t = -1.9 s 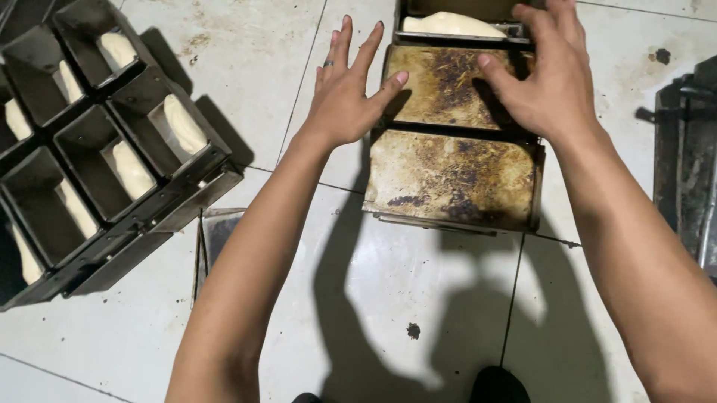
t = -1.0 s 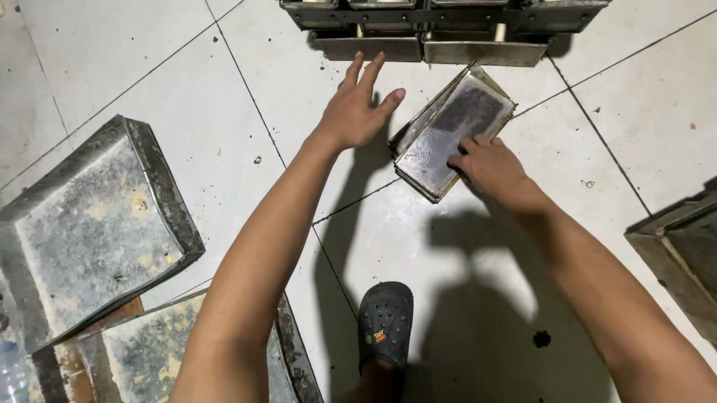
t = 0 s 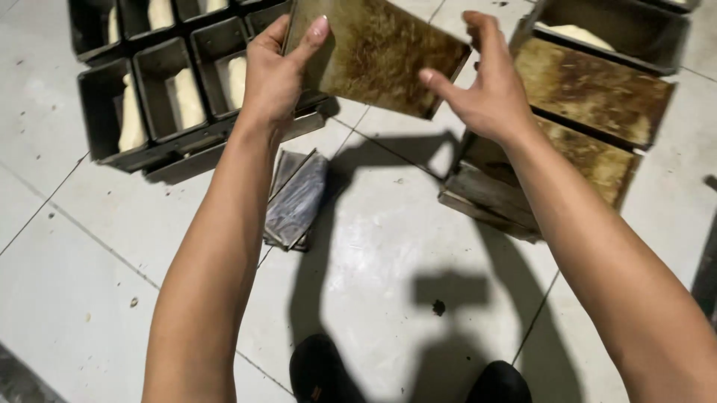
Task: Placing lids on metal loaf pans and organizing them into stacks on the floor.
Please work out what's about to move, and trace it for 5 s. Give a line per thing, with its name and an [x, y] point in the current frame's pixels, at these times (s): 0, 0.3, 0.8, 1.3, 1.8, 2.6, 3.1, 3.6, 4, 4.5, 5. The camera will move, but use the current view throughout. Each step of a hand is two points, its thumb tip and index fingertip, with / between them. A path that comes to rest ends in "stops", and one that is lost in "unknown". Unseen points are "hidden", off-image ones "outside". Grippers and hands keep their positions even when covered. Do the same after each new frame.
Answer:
stained metal loaf pan lid: [375, 56] [536, 51] [628, 59] outside outside outside outside outside outside [665, 14] [643, 29]
left hand: [326, 32]/[324, 23] [458, 16]/[436, 28] [540, 128]/outside [459, 23]/outside [452, 8]/outside [446, 4]/outside [455, 4]/outside [463, 29]/outside [505, 40]/outside outside [598, 2]/outside
right hand: [425, 78]/[461, 21] [604, 69]/[610, 61] [684, 65]/[683, 50] [641, 53]/outside [625, 63]/outside [622, 74]/[668, 1] [619, 76]/[665, 3] [620, 77]/[667, 6] [619, 76]/[663, 8] outside [691, 24]/outside

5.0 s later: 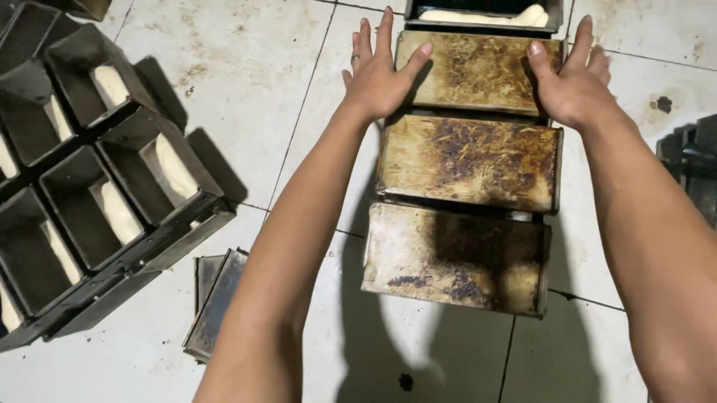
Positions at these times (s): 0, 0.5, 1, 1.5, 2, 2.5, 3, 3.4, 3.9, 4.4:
stained metal loaf pan lid: [476, 74] [435, 150] stops
stained metal loaf pan lid: [218, 305] [218, 305] [218, 305] [211, 333] [125, 262] [403, 176] [339, 54] [287, 37] [334, 51] [332, 54]
left hand: [429, 49]/[388, 10] [258, 187]/[217, 146] [170, 306]/[135, 282] [220, 383]/[170, 333] [157, 319]/[110, 222] [356, 215]/[338, 64] [340, 130]/outside [281, 97]/[305, 11] [312, 103]/[366, 7] [316, 112]/[364, 9]
right hand: [532, 47]/[587, 20] [257, 189]/[273, 129] [202, 309]/[188, 268] [253, 292]/[253, 285] [214, 228]/[157, 224] [490, 145]/[492, 115] [483, 31]/outside [448, 98]/[473, 11] [443, 122]/[463, 35] [446, 120]/[468, 36]

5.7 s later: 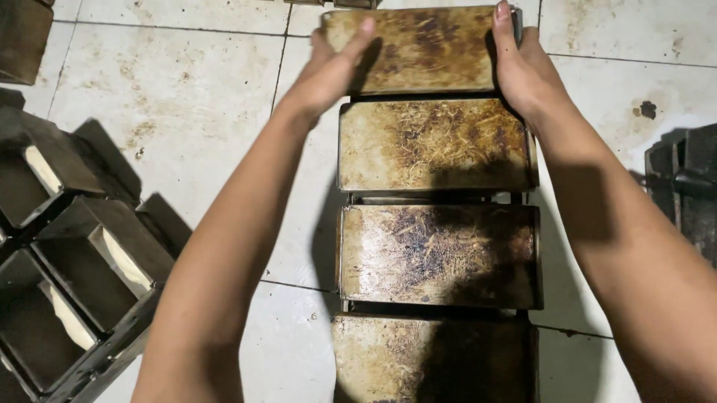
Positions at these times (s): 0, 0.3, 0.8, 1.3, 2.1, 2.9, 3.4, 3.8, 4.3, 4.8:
stained metal loaf pan lid: [420, 50] [431, 49] [453, 31] [453, 31] [453, 31] [453, 31] [453, 31] hidden hidden hidden
strip of four loaf pans with dough: [50, 313] [50, 313] [50, 313] [50, 313] [66, 338] [52, 331] [55, 262] [312, 152] [382, 173] [391, 198]
left hand: [367, 19]/[318, 29] [402, 47]/[323, 28] [345, 99]/[268, 48] outside outside outside outside [75, 291]/[73, 267] [141, 277]/[148, 249] [160, 227]/[189, 199]
right hand: [502, 15]/[528, 31] [513, 39]/[532, 32] [519, 36]/outside [89, 343]/[80, 292] [123, 306]/[151, 266] [156, 261]/[151, 251] [218, 197]/[209, 172] [608, 185]/[604, 158] outside [644, 352]/[714, 250]

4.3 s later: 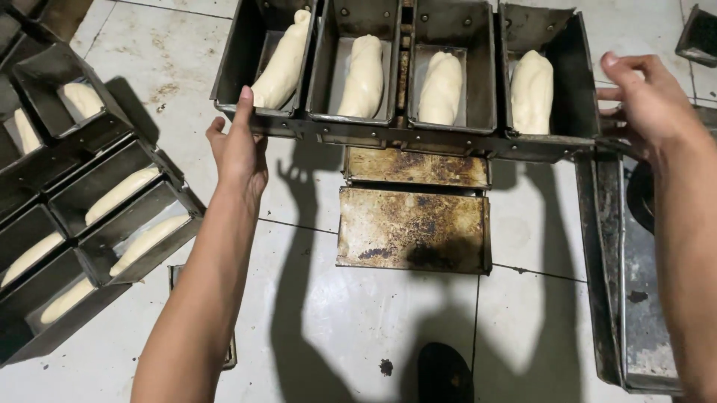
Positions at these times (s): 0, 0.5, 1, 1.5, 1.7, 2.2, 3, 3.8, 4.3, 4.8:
strip of four loaf pans with dough: [403, 73] [410, 86] [426, 94] [453, 102] [457, 113] [458, 139] [460, 110] [467, 93] stops
stained metal loaf pan lid: [196, 313] [196, 313] [196, 313] [196, 313] [196, 313] [196, 313] [196, 313] [196, 313] [196, 313] [210, 316]
left hand: [245, 96]/[226, 113] [262, 68]/[269, 73] [358, 45]/[338, 44] [379, 60]/[360, 52] [387, 158]/[368, 110] [339, 149]/[355, 123] [362, 241]/[375, 243] [366, 193]/[363, 209] [245, 289]/[195, 264] [224, 337]/[170, 331]
right hand: [607, 58]/[607, 69] [564, 144]/[599, 94] [611, 173]/[605, 142] [526, 287]/[537, 250] [530, 285]/[541, 246] [567, 250]/[568, 211] [486, 255]/[475, 251] [484, 237]/[483, 255] [266, 275]/[270, 234] [224, 303]/[219, 264]

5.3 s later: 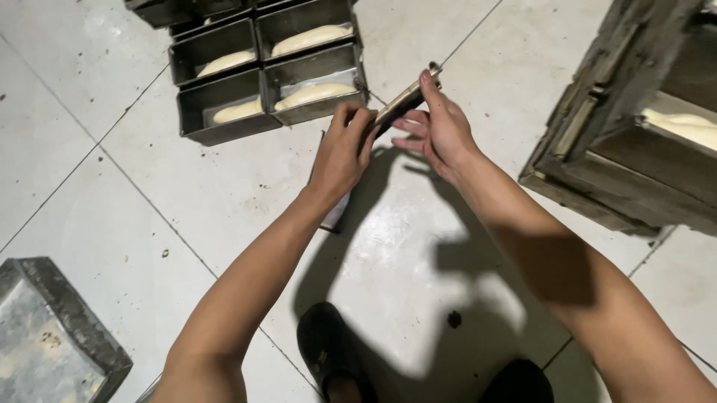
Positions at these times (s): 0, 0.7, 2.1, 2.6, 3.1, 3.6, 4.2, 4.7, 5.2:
stained metal loaf pan lid: [401, 103] [611, 19] [602, 78] [709, 120] [694, 92] stops
stained metal loaf pan lid: [335, 210] [335, 210] [335, 210] [335, 210] [335, 210] [324, 187] [411, 110] outside outside
left hand: [373, 129]/[373, 118] [526, 92]/outside outside outside [381, 107]/[375, 49] [305, 168]/[281, 125] [391, 178]/[395, 53] [566, 132]/outside [573, 5]/outside
right hand: [427, 75]/[419, 95] [678, 102]/outside outside outside [446, 102]/[457, 58] [357, 182]/[339, 168] [413, 89]/[418, 80] outside outside

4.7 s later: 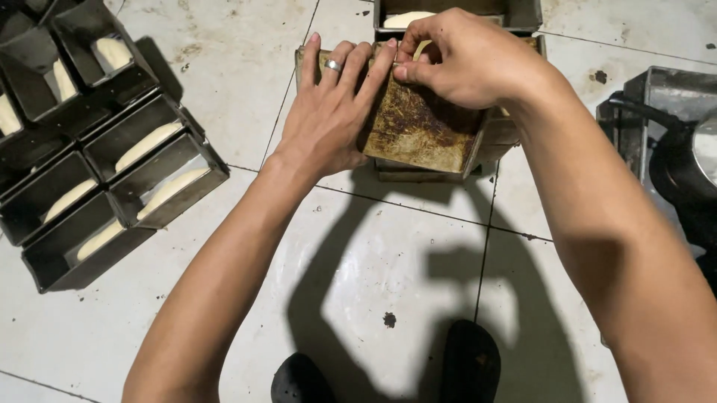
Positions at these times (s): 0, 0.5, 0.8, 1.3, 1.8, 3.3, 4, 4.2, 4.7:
stained metal loaf pan lid: [398, 114] [350, 2] [336, 8] [335, 15] [361, 15] [462, 9] [454, 77] stops
left hand: [362, 149]/[382, 42] [319, 63]/outside [307, 60]/outside [302, 61]/outside [328, 62]/outside outside outside unknown
right hand: [402, 77]/[411, 75] outside [490, 34]/outside [494, 56]/[516, 13] [494, 56]/[538, 27] outside outside unknown

